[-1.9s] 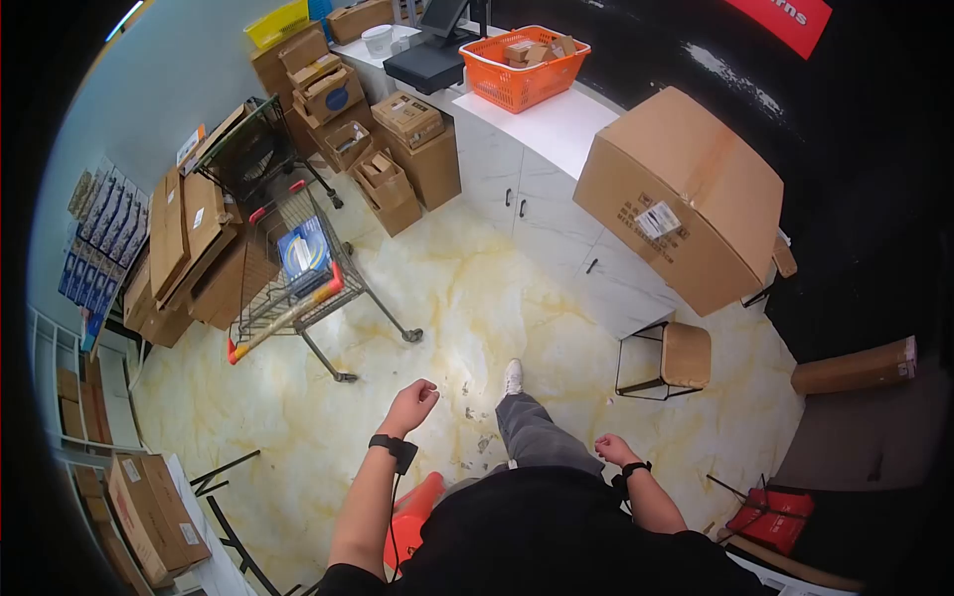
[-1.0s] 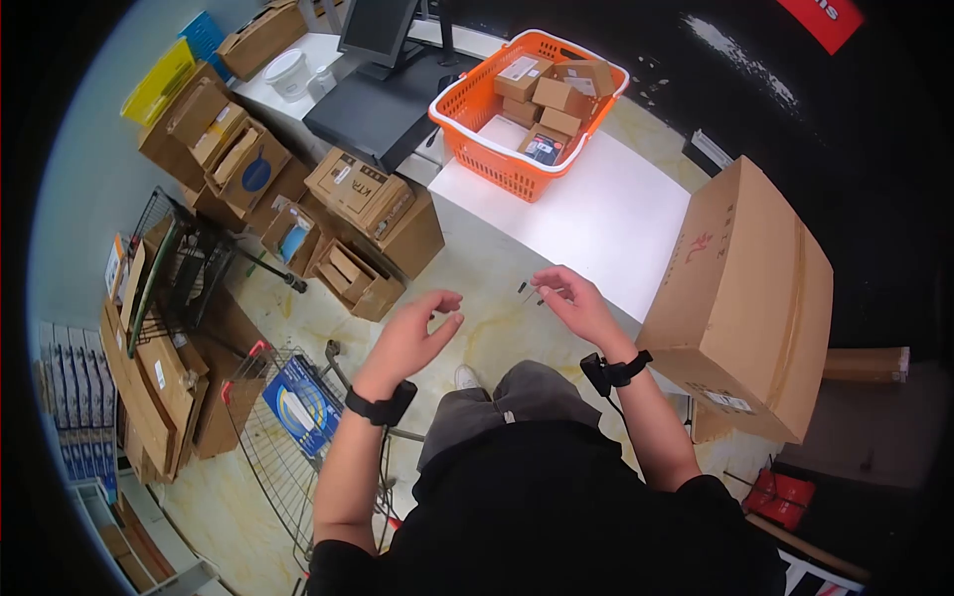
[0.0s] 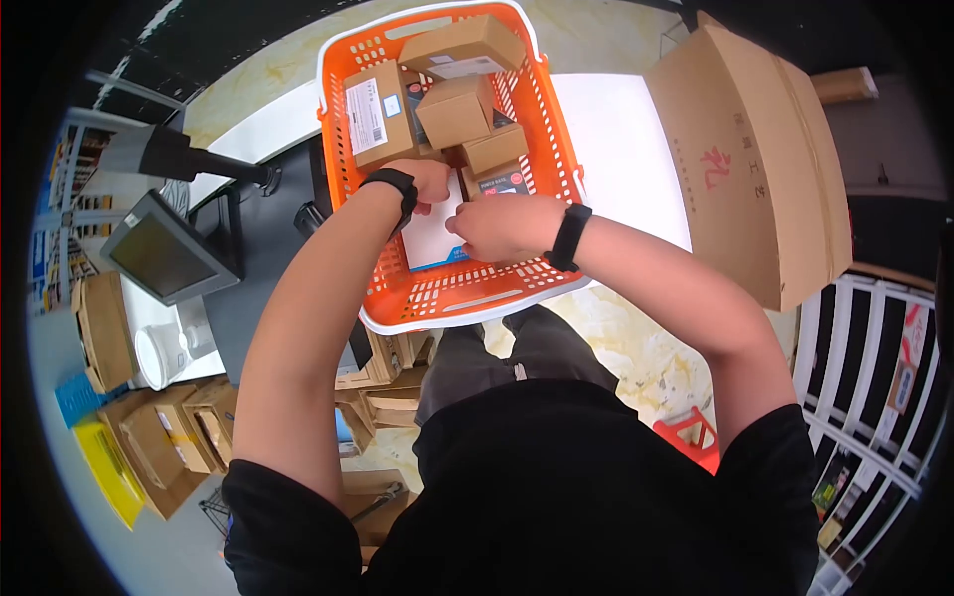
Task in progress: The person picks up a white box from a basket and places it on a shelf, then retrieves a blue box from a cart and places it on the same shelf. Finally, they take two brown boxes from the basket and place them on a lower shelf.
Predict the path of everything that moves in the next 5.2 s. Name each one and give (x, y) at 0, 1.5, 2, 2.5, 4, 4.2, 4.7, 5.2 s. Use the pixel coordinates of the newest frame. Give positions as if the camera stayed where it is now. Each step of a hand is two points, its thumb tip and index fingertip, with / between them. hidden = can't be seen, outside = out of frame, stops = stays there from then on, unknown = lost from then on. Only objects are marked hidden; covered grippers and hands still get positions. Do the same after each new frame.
slim white and blue Anker box: (434, 232) (602, 299) (764, 440) (799, 443) (832, 471) (830, 480) (810, 511) (793, 539)
left hand: (442, 195)/(444, 183) (653, 263)/(666, 171) (767, 436)/(770, 415) (806, 441)/(808, 430) (837, 471)/(837, 468) (837, 481)/(836, 479) (816, 512)/(815, 510) (799, 539)/(799, 537)
right hand: (475, 247)/(472, 236) (652, 319)/(649, 275) (771, 465)/(777, 452) (802, 459)/(800, 457) (834, 478)/(831, 480) (833, 487)/(829, 490) (812, 516)/(808, 519) (794, 545)/(791, 545)

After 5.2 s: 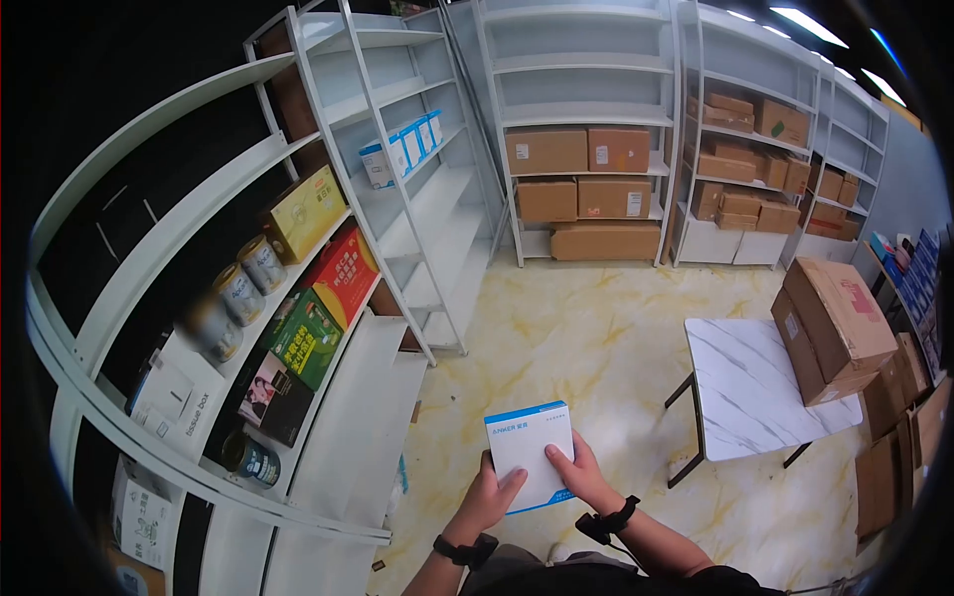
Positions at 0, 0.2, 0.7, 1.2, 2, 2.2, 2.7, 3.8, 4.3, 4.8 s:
slim white and blue Anker box: (532, 456) (538, 392) (527, 251) (508, 208) (491, 165) (478, 150) (466, 120) (442, 124) stops
left hand: (521, 468)/(504, 450) (517, 398)/(511, 388) (510, 257)/(508, 260) (506, 216)/(498, 217) (499, 168)/(480, 166) (488, 154)/(466, 153) (454, 109)/(449, 104) (435, 114)/(413, 111) stops
right hand: (548, 448)/(546, 430) (551, 384)/(552, 372) (541, 246)/(551, 241) (512, 222)/(520, 205) (498, 169)/(492, 164) (487, 155)/(483, 146) (472, 125)/(472, 121) (448, 128)/(444, 124) stops

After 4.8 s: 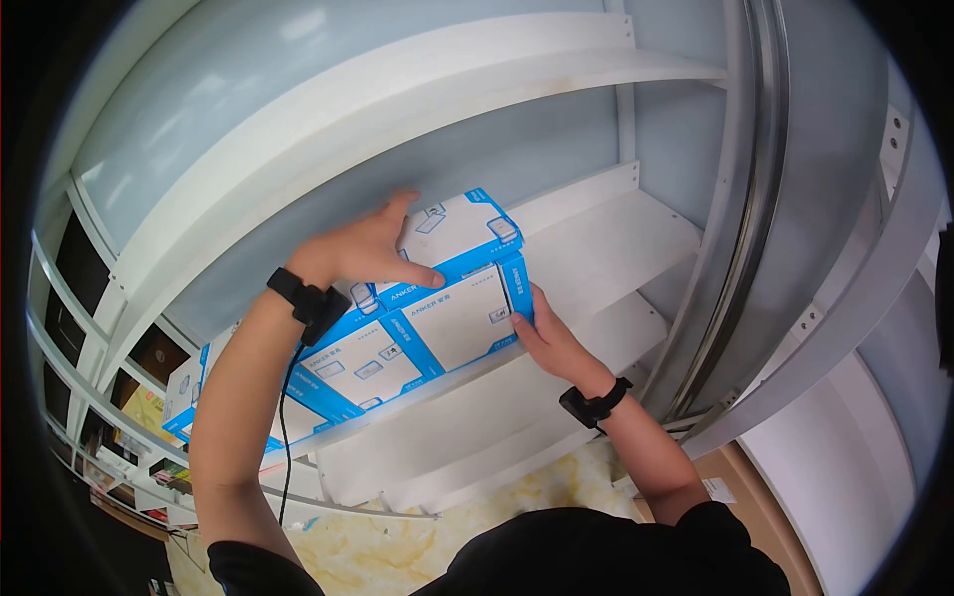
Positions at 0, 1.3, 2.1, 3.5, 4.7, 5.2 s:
left hand: (436, 284)/(409, 199) (336, 312)/(334, 236) (204, 437)/(179, 440) (152, 448)/(172, 429) stops
right hand: (516, 316)/(518, 280) (511, 284)/(531, 220) (504, 279)/(521, 234) (499, 283)/(521, 233) (495, 289)/(514, 239) (500, 283)/(522, 235)

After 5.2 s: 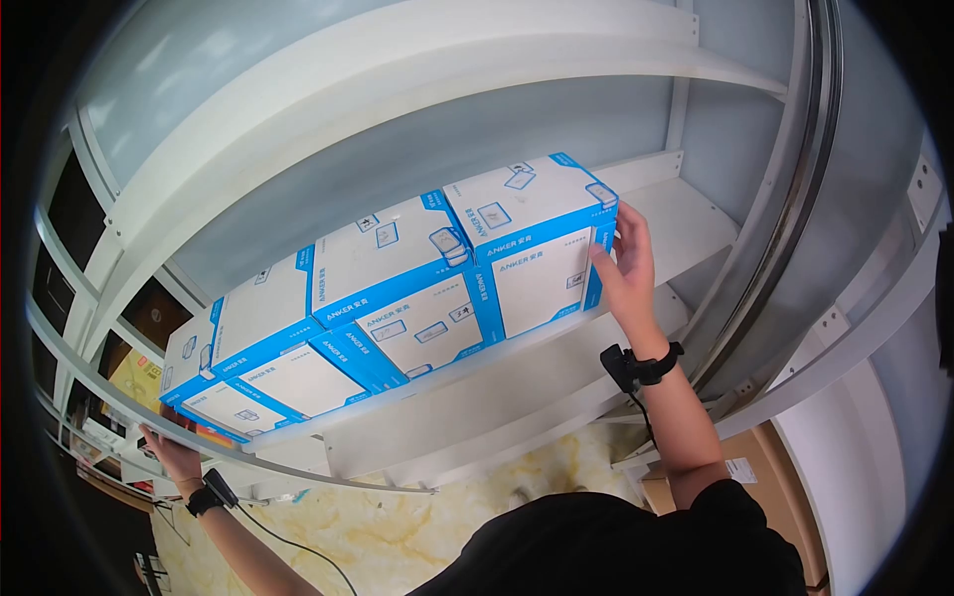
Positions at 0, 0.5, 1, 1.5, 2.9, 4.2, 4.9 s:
left hand: (142, 426)/(163, 400) (138, 425)/(166, 397) (169, 492)/(174, 463) (413, 534)/(419, 538) outside outside outside
right hand: (592, 247)/(617, 202) (588, 246)/(614, 201) (621, 264)/(648, 219) (632, 388)/(629, 390) (606, 580)/(608, 577) outside outside

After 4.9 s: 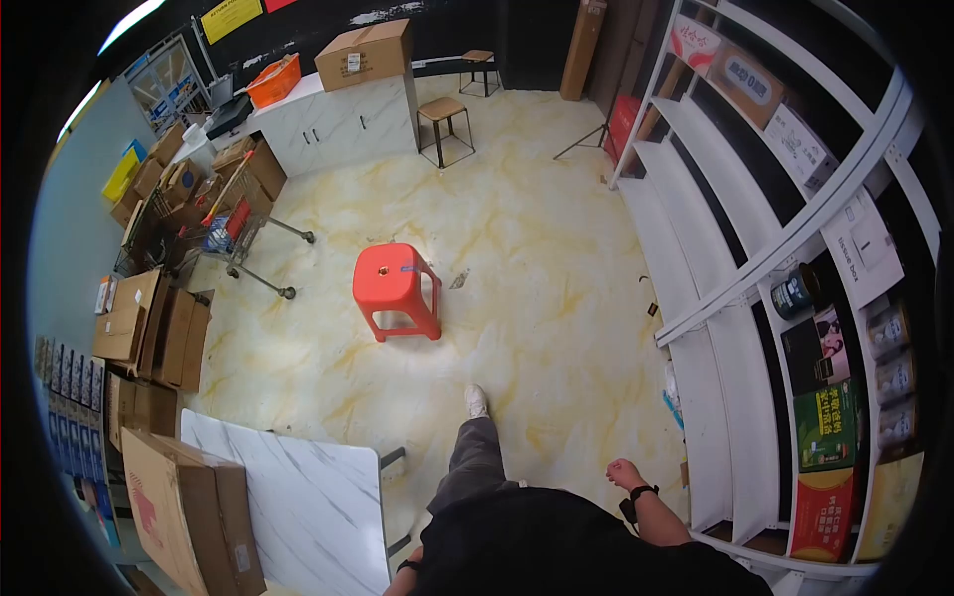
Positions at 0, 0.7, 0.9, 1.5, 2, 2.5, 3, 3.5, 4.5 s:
left hand: (434, 547)/(432, 546) (400, 282)/(401, 286) (407, 278)/(407, 284) (435, 264)/(428, 278) (377, 162)/(380, 169) (362, 183)/(363, 187) (349, 174)/(353, 176) (262, 139)/(262, 143) (218, 179)/(220, 182)
right hand: (606, 469)/(607, 469) (583, 358)/(582, 362) (590, 318)/(591, 324) (560, 179)/(562, 182) (489, 132)/(492, 136) (443, 116)/(445, 119) (373, 107)/(375, 110) (323, 117)/(325, 119) (225, 160)/(226, 162)

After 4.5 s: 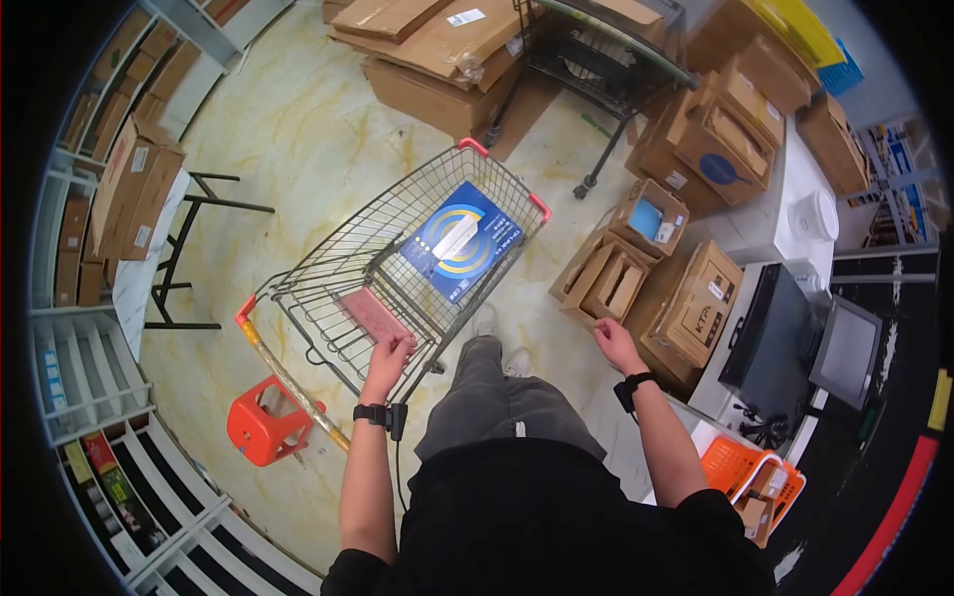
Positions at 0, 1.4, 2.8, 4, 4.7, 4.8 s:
blue TP-Link router box: (461, 241) (461, 241) (273, 324) outside outside outside
left hand: (408, 339)/(411, 336) (421, 288)/(427, 299) (306, 393)/(257, 406) outside outside outside
right hand: (595, 330)/(597, 327) (479, 200)/(480, 199) (468, 213)/(453, 174) (321, 572)/(330, 574) (235, 563)/(235, 560) (232, 558)/(233, 556)

